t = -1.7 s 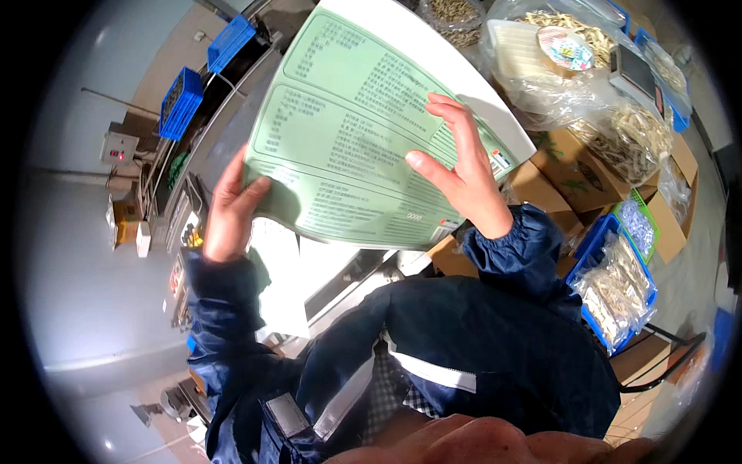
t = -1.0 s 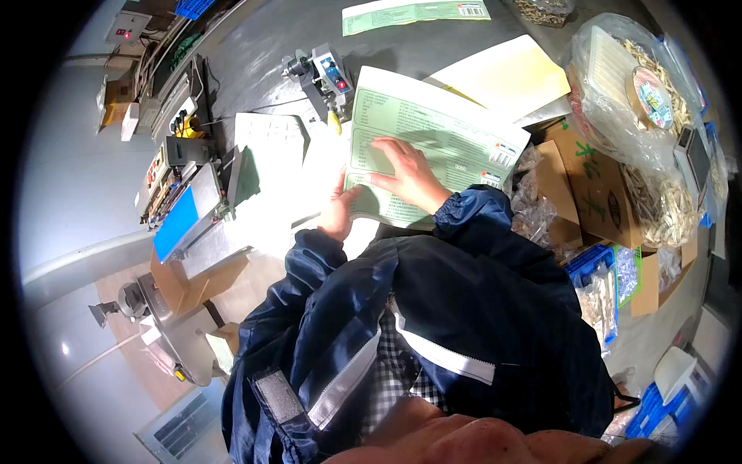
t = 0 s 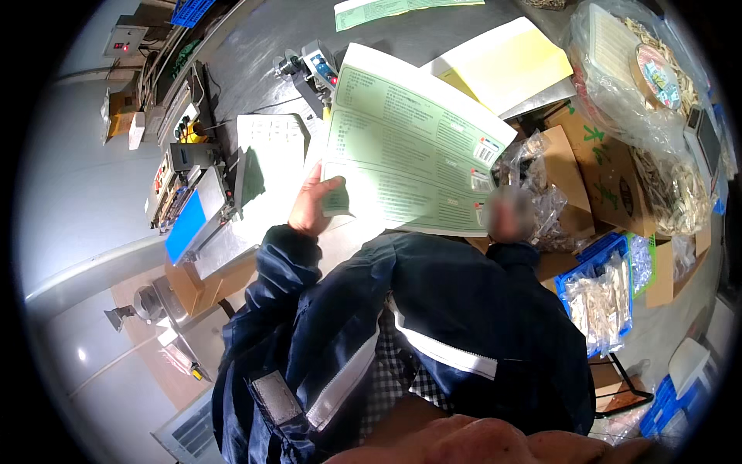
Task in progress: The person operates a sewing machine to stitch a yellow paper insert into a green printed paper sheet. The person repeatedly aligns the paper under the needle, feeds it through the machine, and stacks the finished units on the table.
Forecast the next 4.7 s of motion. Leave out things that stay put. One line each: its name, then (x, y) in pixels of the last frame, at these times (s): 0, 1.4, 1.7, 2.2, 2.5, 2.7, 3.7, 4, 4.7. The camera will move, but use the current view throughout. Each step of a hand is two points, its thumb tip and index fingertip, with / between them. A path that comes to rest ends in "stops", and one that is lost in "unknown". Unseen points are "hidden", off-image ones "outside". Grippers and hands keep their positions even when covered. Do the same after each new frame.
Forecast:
green printed label sheet: (408, 145) (362, 258) (335, 289) (349, 281) (342, 285) (338, 318) (324, 287) (323, 273) (353, 237)
left hand: (341, 184)/(343, 156) (273, 269)/(281, 261) (252, 298)/(245, 279) (268, 296)/(263, 287) (261, 307)/(259, 305) (271, 317)/(266, 310) (249, 289)/(249, 285) (258, 278)/(256, 278) (267, 252)/(262, 257)
right hand: (491, 201)/(494, 191) (497, 232)/(491, 213) (460, 247)/(471, 195) (482, 234)/(489, 212) (500, 233)/(503, 216) (393, 302)/(378, 270) (392, 247)/(412, 237) (423, 236)/(410, 203) (444, 144)/(438, 150)

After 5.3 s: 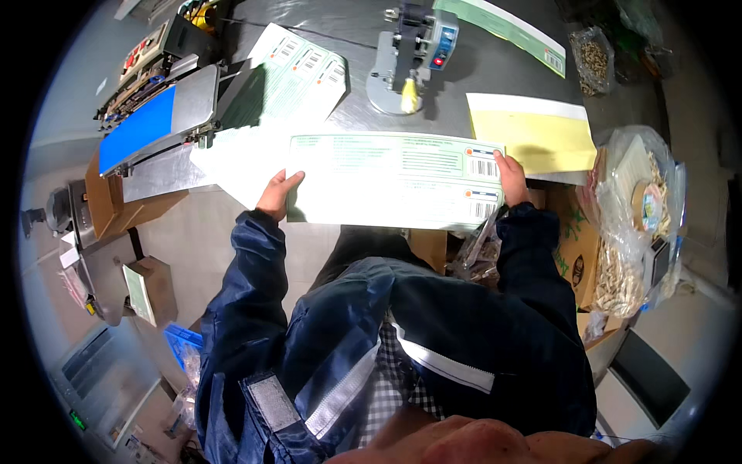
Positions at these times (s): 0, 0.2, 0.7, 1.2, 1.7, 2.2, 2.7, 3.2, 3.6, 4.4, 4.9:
green printed label sheet: (397, 180) (388, 153) (396, 122) (392, 125) (375, 116) (368, 110) (369, 111) (368, 114) (364, 108) (388, 116) (394, 129)
left hand: (298, 174)/(303, 167) (307, 142)/(312, 137) (326, 110)/(329, 110) (330, 116)/(333, 116) (332, 113)/(336, 112) (335, 113)/(338, 111) (336, 115)/(342, 115) (338, 115)/(342, 114) (336, 114)/(341, 113) (342, 117)/(342, 116) (325, 130)/(326, 131)
right hand: (494, 152)/(488, 160) (494, 147)/(494, 157) (504, 118)/(504, 124) (505, 109)/(511, 114) (414, 99)/(420, 115) (418, 110)/(421, 116) (416, 113)/(425, 117) (416, 118)/(424, 121) (418, 121)/(425, 126) (415, 110)/(425, 116) (475, 135)/(486, 147)

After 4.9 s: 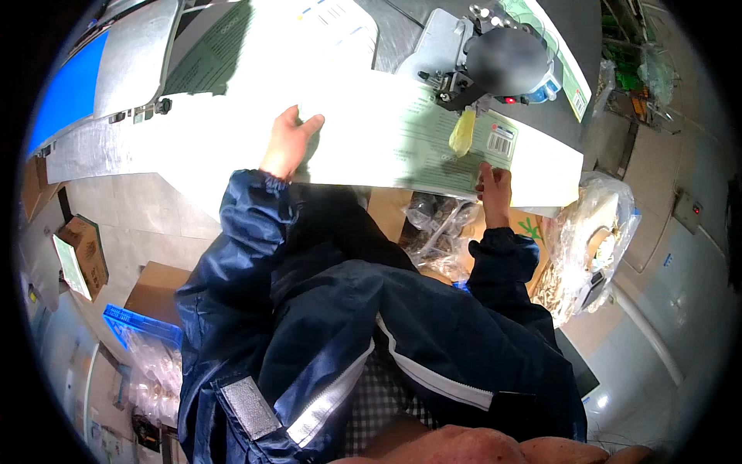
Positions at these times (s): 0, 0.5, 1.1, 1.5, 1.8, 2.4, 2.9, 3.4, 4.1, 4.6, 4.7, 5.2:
green printed label sheet: (406, 133) (395, 149) (394, 148) (402, 166) (415, 180) (437, 197) (457, 258) (407, 150) (394, 127) (390, 115) stops
left hand: (320, 117)/(318, 114) (294, 143)/(289, 141) (275, 153)/(254, 134) (269, 159)/(263, 140) (289, 169)/(288, 142) (297, 189)/(296, 158) (306, 240)/(297, 238) (313, 82)/(311, 77) (332, 81)/(312, 47) (339, 82)/(320, 50) (341, 82)/(323, 50) (342, 83)/(326, 51)
right hand: (487, 163)/(490, 173) (478, 180)/(485, 185) (490, 163)/(502, 150) (503, 179)/(502, 163) (510, 193)/(511, 174) (523, 219)/(527, 190) (540, 250)/(544, 244) (502, 151)/(502, 143) (516, 136)/(520, 129) (479, 135)/(470, 147) (458, 133)/(454, 146) (450, 133)/(456, 147)

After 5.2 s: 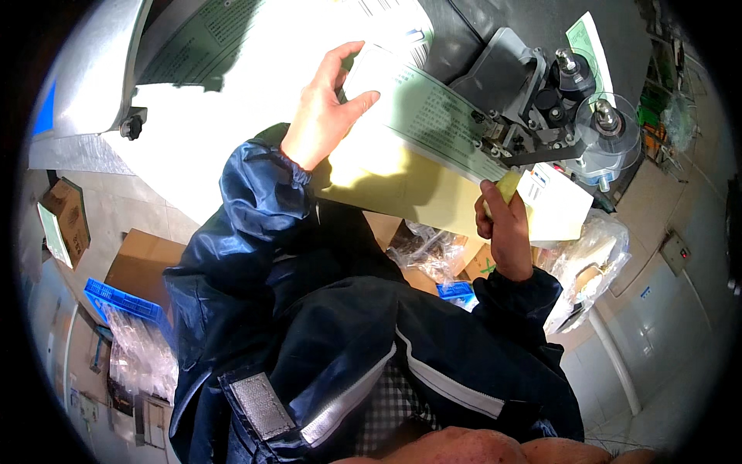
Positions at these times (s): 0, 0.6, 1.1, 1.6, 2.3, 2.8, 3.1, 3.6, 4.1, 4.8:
green printed label sheet: (427, 145) (429, 147) (427, 145) (429, 144) (435, 146) (438, 158) (429, 163) (417, 173) (414, 176) (464, 237)
yellow-handled lever of the stamping machine: (503, 190) (503, 186) (501, 183) (496, 183) (489, 182) (484, 168) (508, 180) (506, 191) stops
left hand: (376, 96)/(362, 49) (377, 96)/(363, 47) (378, 99)/(367, 51) (384, 99)/(372, 52) (382, 104)/(372, 53) (381, 92)/(370, 46) (365, 101)/(354, 65) (339, 116)/(329, 106) (325, 123)/(319, 115) (348, 231)/(356, 208)
right hand: (488, 184)/(490, 199) (483, 183)/(486, 197) (480, 184)/(483, 198) (476, 182)/(480, 193) (470, 180)/(471, 188) (463, 169)/(469, 171) (480, 169)/(480, 176) (500, 206)/(483, 224) (478, 224)/(474, 212) (462, 260)/(467, 248)

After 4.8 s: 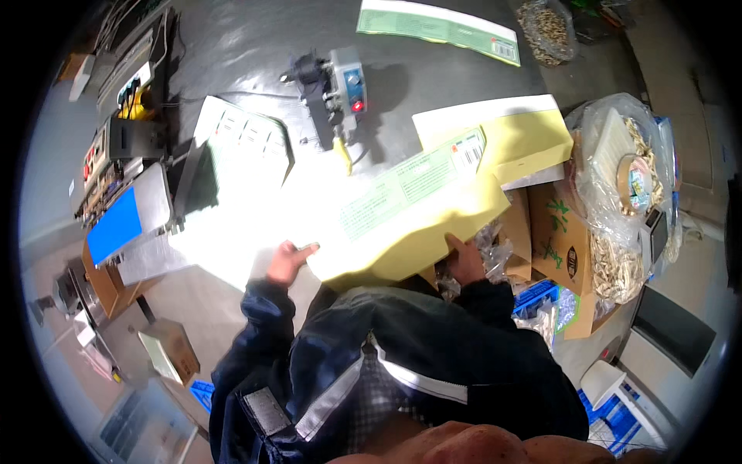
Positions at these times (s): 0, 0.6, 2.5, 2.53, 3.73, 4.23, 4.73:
green printed label sheet: (406, 215) (485, 193) (463, 32) stops
green printed label sheet: (234, 188) (234, 188) (224, 190) (225, 189) (228, 235) (298, 248) (319, 237)
left hand: (311, 252)/(313, 236) (423, 220)/(430, 213) (262, 232)/(252, 213) (262, 233)/(253, 215) (214, 295)/(217, 290) (237, 273)/(242, 268) (238, 251)/(241, 251)
right hand: (453, 243)/(454, 230) (553, 218)/(532, 196) (357, 218)/(360, 223) (347, 227)/(350, 232) (297, 205)/(298, 196) (400, 265)/(408, 264) (413, 204)/(411, 209)

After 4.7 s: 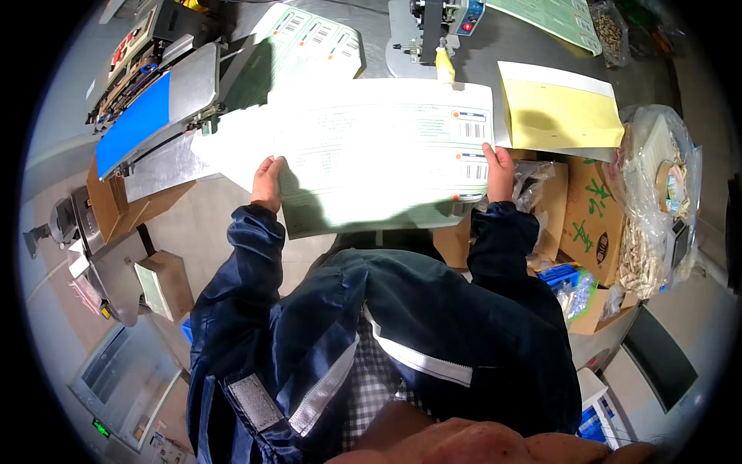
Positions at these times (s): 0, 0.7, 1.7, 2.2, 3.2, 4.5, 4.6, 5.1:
green printed label sheet: (385, 154) (427, 115) (443, 150) (418, 115) (418, 109) (409, 101) stops
yellow-handled lever of the stamping machine: (444, 65) (444, 65) (444, 65) (444, 65) (444, 65) (454, 76) (454, 74) (461, 83)
left hand: (281, 159)/(284, 160) (331, 111)/(336, 113) (361, 177)/(364, 173) (339, 113)/(341, 111) (336, 108)/(335, 105) (355, 104)/(354, 101) stops
right hand: (486, 145)/(482, 150) (540, 106)/(539, 116) (554, 140)/(551, 145) (543, 106)/(543, 112) (531, 88)/(539, 94) (448, 88)/(462, 96) (448, 87)/(461, 95) (453, 93)/(464, 103)

